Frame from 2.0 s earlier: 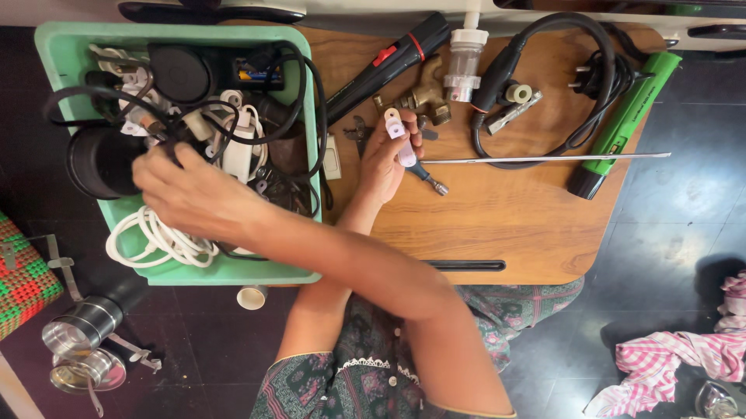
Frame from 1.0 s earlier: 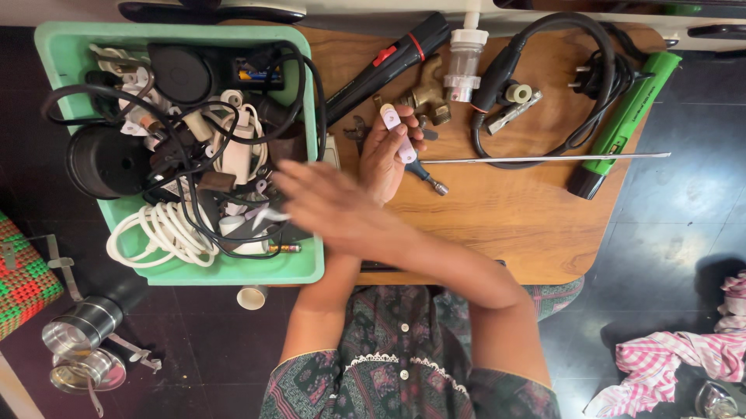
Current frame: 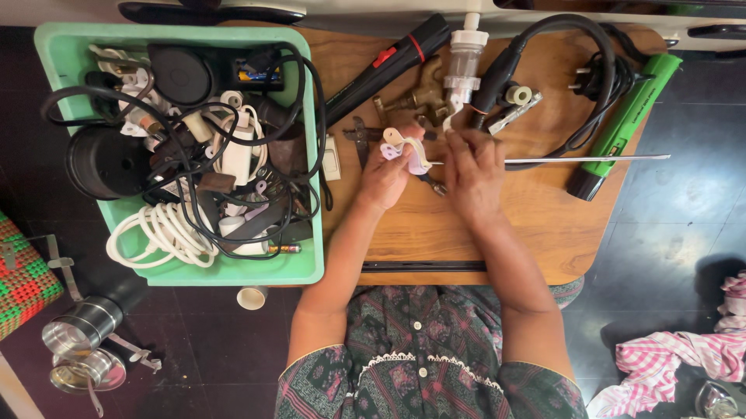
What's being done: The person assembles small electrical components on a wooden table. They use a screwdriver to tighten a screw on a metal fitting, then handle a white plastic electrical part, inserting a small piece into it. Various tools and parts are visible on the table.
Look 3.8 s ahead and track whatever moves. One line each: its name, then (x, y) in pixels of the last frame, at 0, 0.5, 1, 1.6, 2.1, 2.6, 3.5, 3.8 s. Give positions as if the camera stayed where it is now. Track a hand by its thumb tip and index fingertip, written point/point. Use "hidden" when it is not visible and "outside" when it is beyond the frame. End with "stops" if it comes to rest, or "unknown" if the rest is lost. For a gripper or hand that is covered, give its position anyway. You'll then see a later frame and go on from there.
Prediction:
bunch of white pipe clamps: (403, 150) (418, 157) (398, 161) (385, 145) (397, 149) (404, 151) (412, 156) (418, 145)
white pipe clamp: (450, 121) (460, 120) (460, 120) (467, 123) (427, 151) hidden hidden hidden
left hand: (409, 148)/(416, 131) (424, 160)/(437, 144) (411, 165)/(406, 148) (397, 142)/(393, 134) (398, 151)/(409, 117) (410, 159)/(416, 109) (420, 153)/(425, 141) (427, 154)/(429, 133)
right hand: (445, 142)/(448, 121) (443, 159)/(436, 150) (437, 153)/(447, 134) (450, 144)/(459, 143) (418, 170)/(423, 170) (418, 170)/(429, 154) (419, 169)/(424, 144) (416, 169)/(428, 141)

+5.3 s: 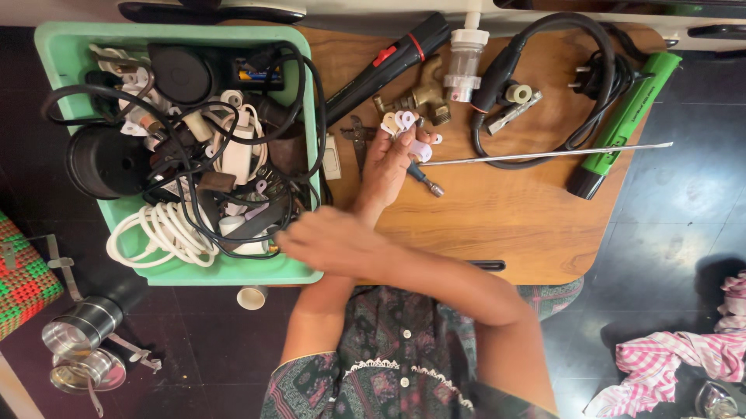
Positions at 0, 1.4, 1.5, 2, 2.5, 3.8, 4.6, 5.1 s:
bunch of white pipe clamps: (408, 134) (423, 138) (422, 136) (417, 128) (424, 131) (410, 137) stops
white pipe clamp: (255, 209) (453, 161) (450, 166) (432, 146) hidden hidden hidden hidden
left hand: (405, 136)/(415, 118) (407, 140)/(423, 114) (407, 140)/(424, 113) (414, 150)/(422, 108) (429, 152)/(430, 120) (422, 144)/(431, 135) (405, 131)/(409, 132) (406, 130)/(408, 133)
right hand: (308, 250)/(291, 237) (451, 156)/(445, 154) (445, 159)/(442, 159) (425, 163)/(421, 154) (434, 151)/(440, 150) (422, 155)/(425, 143) (269, 204)/(256, 188) (240, 162)/(220, 148)

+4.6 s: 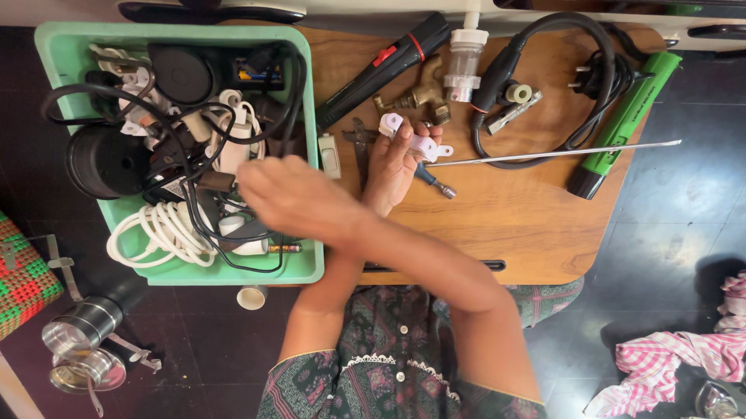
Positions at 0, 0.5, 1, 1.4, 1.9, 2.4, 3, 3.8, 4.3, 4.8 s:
white pipe clamp: (214, 147) (214, 147) hidden hidden hidden (238, 166) (450, 120) hidden hidden hidden
white power adapter with wrapped cord: (238, 142) (234, 149) (225, 146) (229, 141) (270, 103) stops
left hand: (405, 131)/(408, 132) (405, 130)/(408, 133) (406, 130)/(410, 133) (404, 130)/(408, 133) (404, 130)/(408, 133) (399, 128)/(405, 128) (404, 135)/(412, 127) (407, 135)/(411, 123) (412, 138)/(417, 121) (419, 143)/(426, 131)
right hand: (269, 203)/(256, 188) (240, 162)/(220, 148) (252, 173)/(227, 143) (241, 165)/(223, 140) (222, 172)/(219, 148) (273, 199)/(259, 186) (466, 120)/(466, 111) (424, 142)/(424, 121) (424, 145)/(418, 127) (434, 149)/(423, 133)

